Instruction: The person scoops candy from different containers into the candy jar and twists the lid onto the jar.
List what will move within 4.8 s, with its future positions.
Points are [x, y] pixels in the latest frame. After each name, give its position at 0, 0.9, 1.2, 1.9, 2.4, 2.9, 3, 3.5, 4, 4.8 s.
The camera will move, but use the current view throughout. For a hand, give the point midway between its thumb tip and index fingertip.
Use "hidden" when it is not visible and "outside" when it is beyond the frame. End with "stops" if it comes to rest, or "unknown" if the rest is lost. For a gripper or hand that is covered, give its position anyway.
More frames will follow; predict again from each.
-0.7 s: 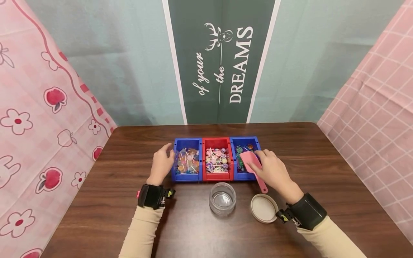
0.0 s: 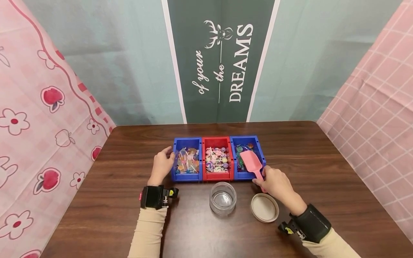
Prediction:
right hand: [265, 182] [267, 177] [267, 175] [267, 171] [270, 165] [269, 163] [269, 163] [265, 156] [259, 157] [257, 163]

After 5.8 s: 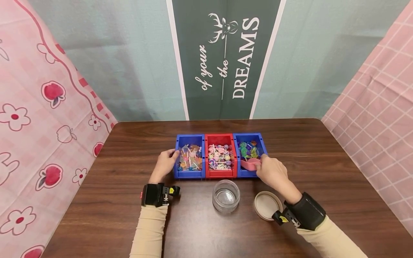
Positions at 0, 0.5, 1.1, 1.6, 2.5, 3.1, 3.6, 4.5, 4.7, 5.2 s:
pink plastic scoop: [252, 164] [253, 163] [253, 162] [254, 162] [257, 161] [258, 160] [257, 161] [254, 169] [252, 173] [250, 186]
scoopful of red and blue candies: hidden hidden hidden hidden [249, 158] [250, 155] [250, 157] [244, 165] [241, 170] [239, 187]
right hand: [266, 168] [266, 167] [265, 169] [267, 168] [272, 171] [274, 171] [274, 172] [272, 178] [270, 182] [267, 192]

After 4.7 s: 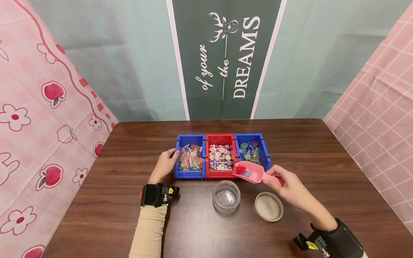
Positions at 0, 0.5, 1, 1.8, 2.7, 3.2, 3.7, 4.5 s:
pink plastic scoop: [253, 173] [251, 187] [252, 189] [251, 187] [251, 185] [253, 188] [253, 188] [259, 174]
scoopful of red and blue candies: [242, 171] [239, 188] [240, 191] [237, 192] [224, 197] stops
right hand: [271, 183] [268, 194] [269, 195] [268, 190] [266, 190] [272, 192] [270, 190] [275, 179]

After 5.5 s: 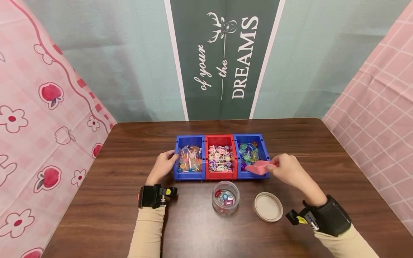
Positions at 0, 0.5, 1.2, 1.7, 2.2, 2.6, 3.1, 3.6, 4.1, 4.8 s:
pink plastic scoop: [261, 168] [256, 167] [256, 166] [255, 165] [254, 164] stops
right hand: [275, 170] [269, 169] [270, 167] [267, 163] [268, 166] [268, 167] [265, 171] [266, 171] [268, 171] [269, 171]

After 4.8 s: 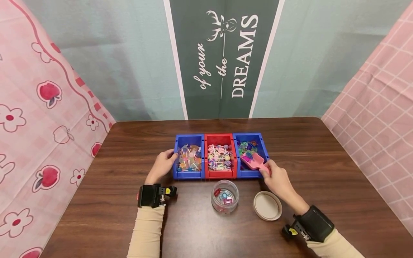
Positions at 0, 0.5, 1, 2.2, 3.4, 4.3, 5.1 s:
pink plastic scoop: [256, 161] [257, 161] [258, 160] [253, 168] [249, 191] stops
scoopful of purple, blue and green candies: [250, 156] [251, 156] [251, 154] [248, 167] [243, 193] [225, 195] [224, 196]
right hand: [269, 171] [271, 171] [272, 171] [271, 179] [267, 196] [264, 192] [267, 195]

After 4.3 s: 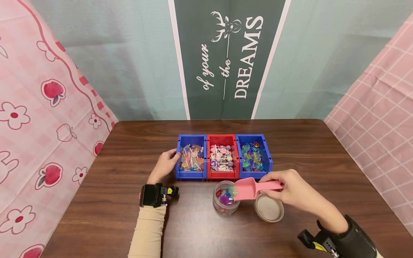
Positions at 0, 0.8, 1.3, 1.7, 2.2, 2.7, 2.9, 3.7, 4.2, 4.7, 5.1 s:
pink plastic scoop: [251, 188] [252, 190] [253, 190] [261, 179] [265, 165] [265, 161] [263, 160] [260, 162] [260, 163] [255, 166] [256, 166]
right hand: [267, 193] [270, 196] [270, 195] [277, 182] [282, 164] [279, 156] [275, 152] [266, 153] [267, 157] [271, 167] [273, 168]

